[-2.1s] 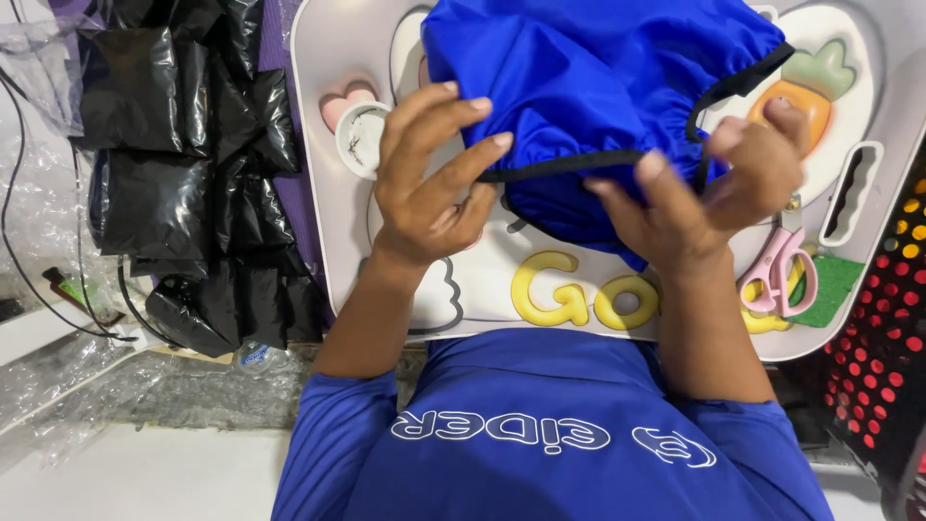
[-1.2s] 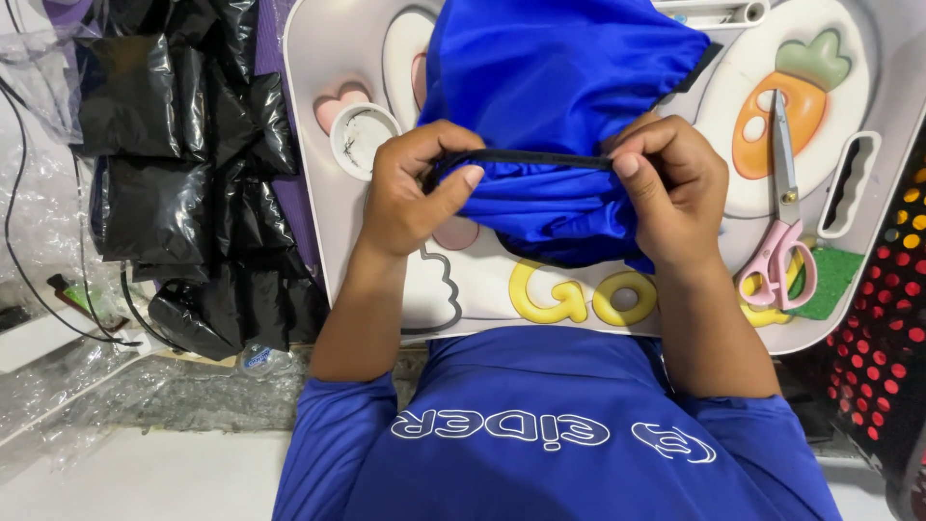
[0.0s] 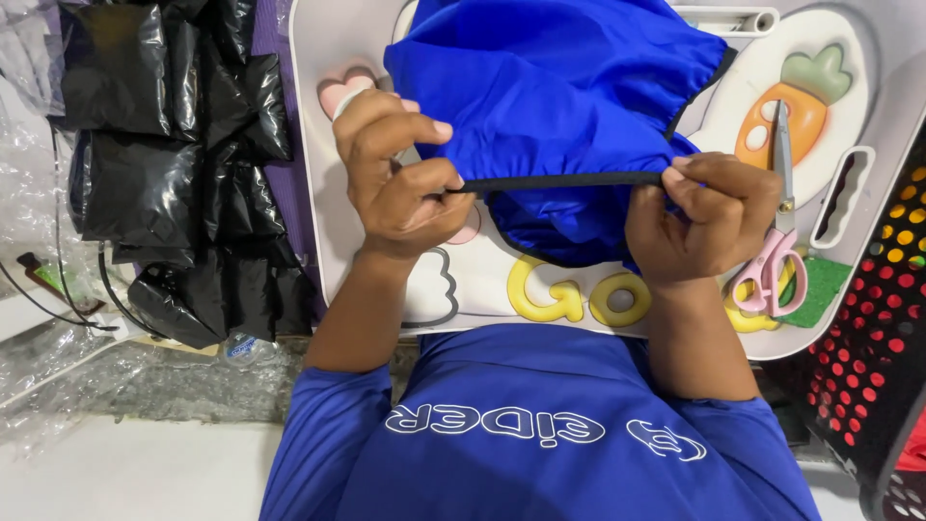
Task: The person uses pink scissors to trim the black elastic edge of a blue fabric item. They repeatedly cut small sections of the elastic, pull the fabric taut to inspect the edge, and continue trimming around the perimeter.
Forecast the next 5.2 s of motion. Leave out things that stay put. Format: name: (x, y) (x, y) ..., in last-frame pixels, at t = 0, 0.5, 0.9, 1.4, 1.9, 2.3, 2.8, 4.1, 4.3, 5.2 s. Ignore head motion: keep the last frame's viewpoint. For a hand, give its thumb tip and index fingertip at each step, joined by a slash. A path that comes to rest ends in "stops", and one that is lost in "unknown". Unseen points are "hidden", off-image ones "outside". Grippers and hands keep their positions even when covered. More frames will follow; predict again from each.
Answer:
blue fabric cover with black elastic edge: (557, 113) (540, 113) (551, 114) (547, 135) (561, 126) (583, 119) (602, 118) (590, 125) (586, 123) (610, 142)
left hand: (458, 149)/(451, 178) (409, 145)/(379, 157) (466, 143)/(465, 114) (404, 105)/(406, 135) (474, 139)/(481, 118) (556, 167)/(562, 177) (525, 157)/(518, 168) (535, 168)/(535, 157) (529, 160)/(531, 153) (517, 137)/(515, 131)
right hand: (660, 170)/(677, 189) (715, 150)/(731, 191) (654, 158)/(657, 152) (718, 118)/(707, 127) (696, 125)/(702, 109) (592, 199)/(606, 190) (702, 125)/(710, 141) (607, 145)/(603, 141) (594, 157)/(597, 141) (803, 252)/(833, 259)

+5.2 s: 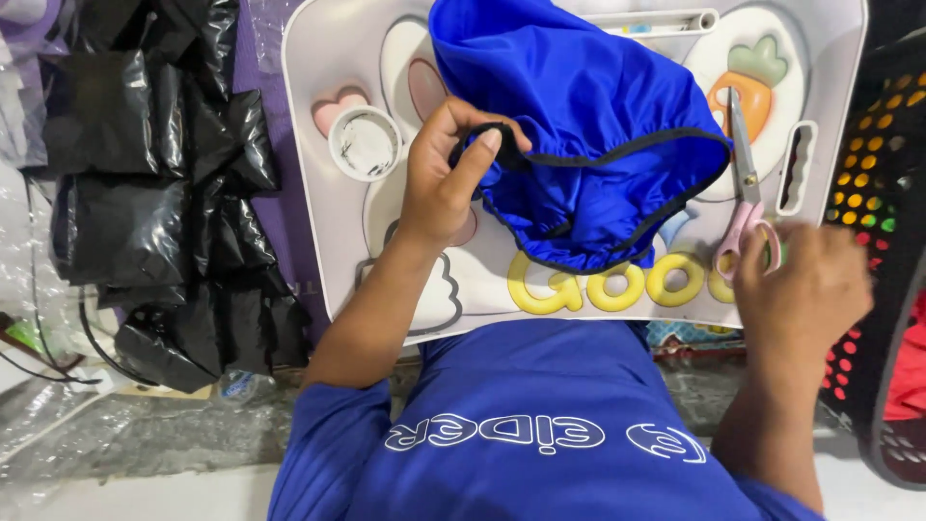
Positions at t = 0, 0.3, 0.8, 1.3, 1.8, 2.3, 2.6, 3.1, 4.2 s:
blue fabric cover with black elastic edge: (582, 137) (570, 139) (564, 142) (559, 140) (565, 143) (564, 143) (563, 146) (561, 145) (552, 132)
pink-handled scissors: (748, 188) (737, 196) (797, 227) (590, 227) (571, 238) (570, 239) (574, 233) (621, 212) (581, 93)
left hand: (496, 140)/(493, 134) (492, 136)/(498, 131) (501, 139)/(505, 137) (521, 157)/(528, 156) (522, 165)/(530, 162) (524, 168)/(531, 168) (520, 167)/(532, 173) (506, 155)/(516, 157) (523, 164)/(534, 160)
right hand: (758, 230)/(785, 233) (726, 264)/(756, 245) (748, 293)/(756, 264) (594, 301)/(630, 235) (590, 296)/(610, 246) (593, 303)/(612, 251) (603, 284)/(618, 247) (608, 287)/(631, 243) (554, 171)/(582, 144)

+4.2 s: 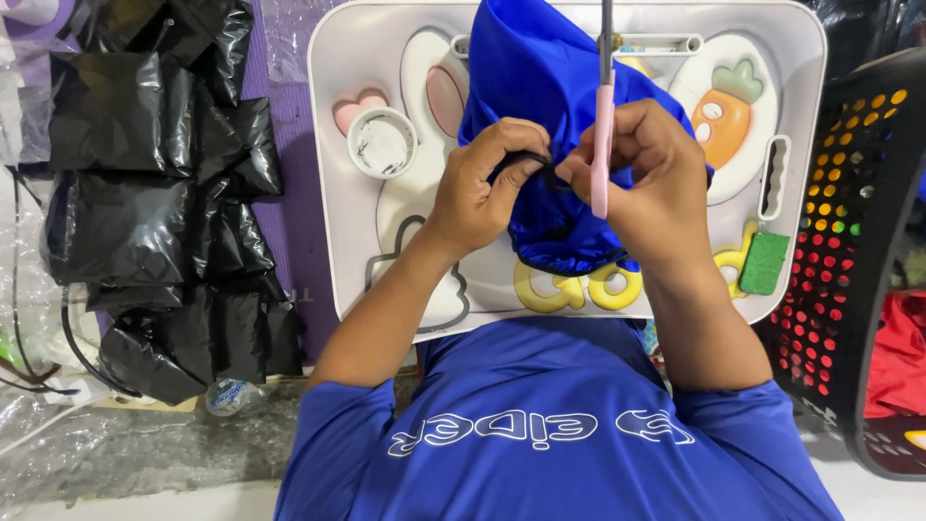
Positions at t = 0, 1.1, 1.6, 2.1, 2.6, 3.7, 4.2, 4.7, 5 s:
blue fabric cover with black elastic edge: (564, 127) (559, 158) (566, 157) (567, 157) (564, 158) (566, 164) stops
pink-handled scissors: (606, 80) (579, 219) (564, 223) (550, 220) (577, 213) (570, 222) (600, 206) (582, 219) (571, 222)
left hand: (537, 157)/(548, 154) (487, 119)/(489, 108) (486, 121)/(486, 112) (479, 122)/(481, 119) (476, 122)/(478, 117) (500, 139)/(498, 132) (501, 143)/(510, 135) (497, 128)/(501, 118) (499, 130)/(497, 118)
right hand: (564, 165)/(591, 140) (569, 307)/(592, 256) (563, 303)/(579, 257) (544, 296)/(564, 259) (557, 298)/(575, 255) (570, 300)/(590, 257) (580, 288)/(598, 252) (576, 300)/(588, 258) (570, 298)/(586, 256)

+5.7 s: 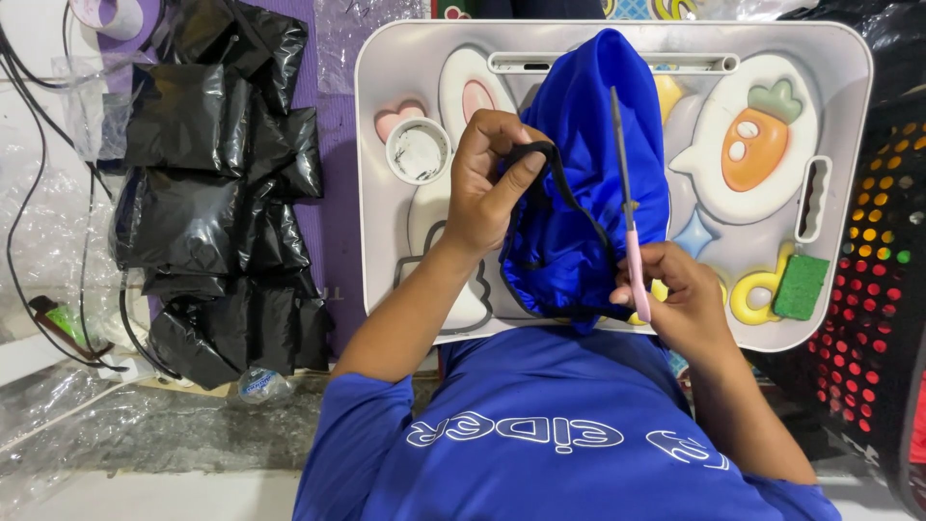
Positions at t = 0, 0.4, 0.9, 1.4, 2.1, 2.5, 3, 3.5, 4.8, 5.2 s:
blue fabric cover with black elastic edge: (587, 181) (589, 181) (590, 186) (588, 187) (588, 193) (589, 196) (589, 196) (585, 192) (590, 197) (592, 200)
pink-handled scissors: (629, 214) (640, 228) (638, 238) (629, 239) (618, 241) stops
left hand: (541, 154)/(523, 142) (550, 164)/(534, 146) (551, 170)/(538, 153) (554, 173)/(536, 156) (549, 172)/(539, 154) (539, 165)/(537, 155) (537, 167)/(537, 157) (534, 156)/(528, 145) (529, 164)/(531, 151) (532, 167)/(534, 156)
right hand: (609, 297)/(621, 266) (628, 317)/(640, 280) (658, 313)/(660, 270) (634, 313)/(648, 279) (625, 306)/(640, 264) (622, 304)/(636, 266) (632, 293)/(636, 269) (616, 314)/(634, 273) (628, 297)/(632, 267) (632, 292)/(636, 269)

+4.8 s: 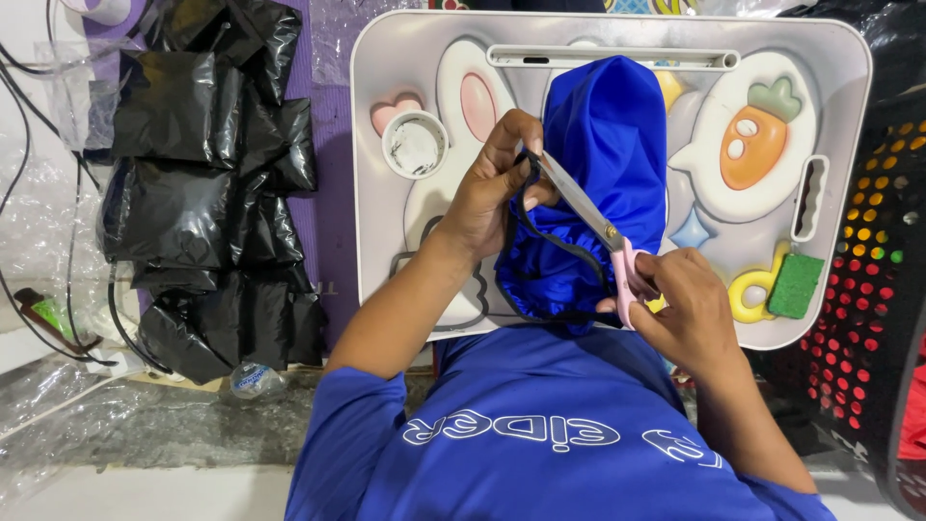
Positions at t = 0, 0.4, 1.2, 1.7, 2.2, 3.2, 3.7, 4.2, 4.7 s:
pink-handled scissors: (611, 239) (614, 241) (620, 237) (613, 240) (737, 173) (734, 170) (677, 210) (674, 192) (721, 175)
left hand: (529, 158)/(531, 145) (531, 161)/(533, 151) (533, 169)/(535, 158) (532, 168)/(536, 157) (553, 155)/(558, 136) (564, 160)/(540, 142) (550, 156)/(545, 143) (546, 153)/(553, 126) (536, 167)/(550, 138)
right hand: (626, 294)/(631, 263) (630, 289)/(634, 266) (636, 279)/(641, 264) (619, 289)/(631, 264) (704, 248)/(724, 230) (708, 237)/(727, 218) (662, 301)/(683, 255) (643, 280)/(666, 235) (671, 248)/(715, 215)

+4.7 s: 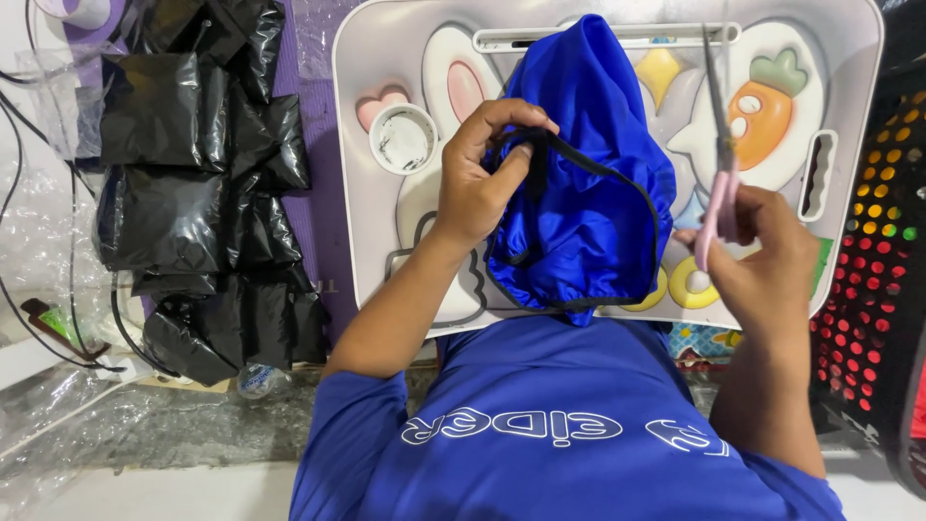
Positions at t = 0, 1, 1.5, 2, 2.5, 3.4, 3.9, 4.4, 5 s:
pink-handled scissors: (725, 155) (741, 175) (749, 163) (749, 163) (749, 163) (732, 175) (743, 183) (683, 255) (636, 232)
left hand: (528, 154)/(539, 123) (561, 168)/(551, 146) (572, 195)/(554, 171) (577, 201)/(566, 183) (569, 174)/(563, 174) (559, 155)/(550, 132) (561, 155)/(549, 140) (560, 156)/(552, 144) (562, 156)/(554, 149)
right hand: (675, 233)/(721, 197) (726, 244)/(765, 216) (643, 206)/(642, 186) (597, 193)/(594, 201) (612, 177)/(608, 179) (698, 240)/(732, 229) (723, 253)/(747, 230) (683, 375)/(679, 289) (624, 304)/(655, 259)

